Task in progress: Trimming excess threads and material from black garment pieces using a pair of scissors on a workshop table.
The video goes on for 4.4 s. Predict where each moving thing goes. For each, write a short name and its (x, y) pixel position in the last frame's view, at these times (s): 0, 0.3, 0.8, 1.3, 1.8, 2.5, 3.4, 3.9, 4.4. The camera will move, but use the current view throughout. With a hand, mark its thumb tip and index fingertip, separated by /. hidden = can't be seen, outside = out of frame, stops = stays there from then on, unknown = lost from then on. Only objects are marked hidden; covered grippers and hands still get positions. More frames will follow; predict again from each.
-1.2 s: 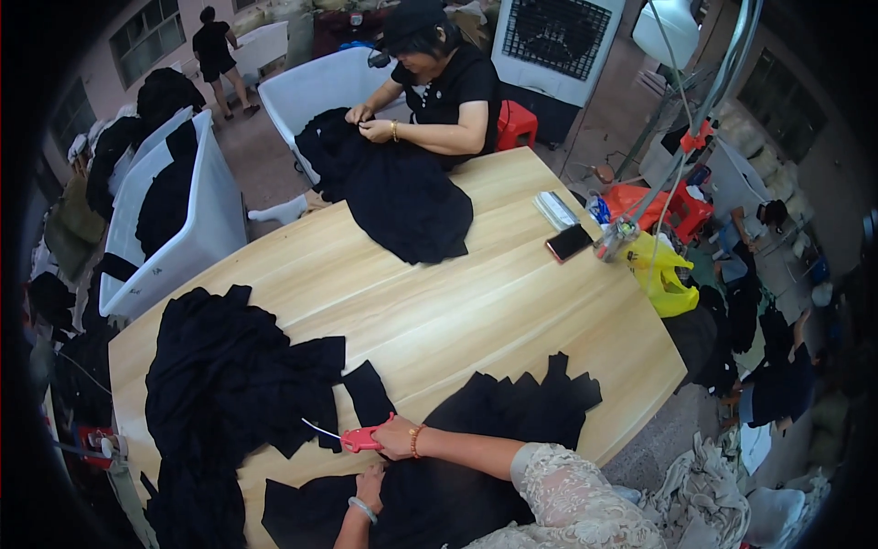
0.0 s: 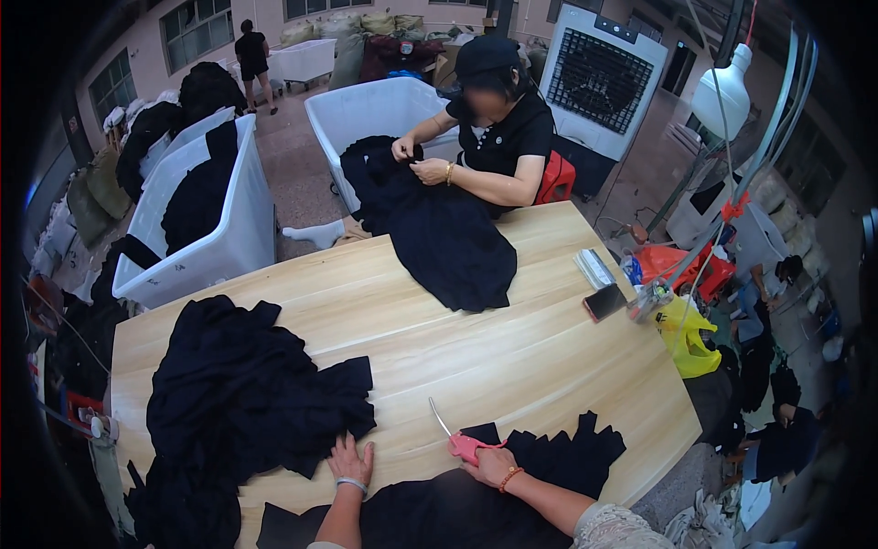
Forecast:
pink-handled scissors: (458, 441) (456, 443) (455, 444) (456, 442) (450, 432) (444, 414) (454, 401) stops
left hand: (371, 447)/(348, 431) (368, 447)/(347, 434) (364, 450)/(345, 435) (367, 449)/(348, 434) (372, 441)/(357, 431) outside outside outside outside
right hand: (462, 466)/(476, 462) (458, 464)/(475, 462) (457, 462)/(475, 464) (458, 460)/(477, 462) (450, 450)/(468, 448) (446, 435)/(463, 428) (453, 421)/(472, 413) stops

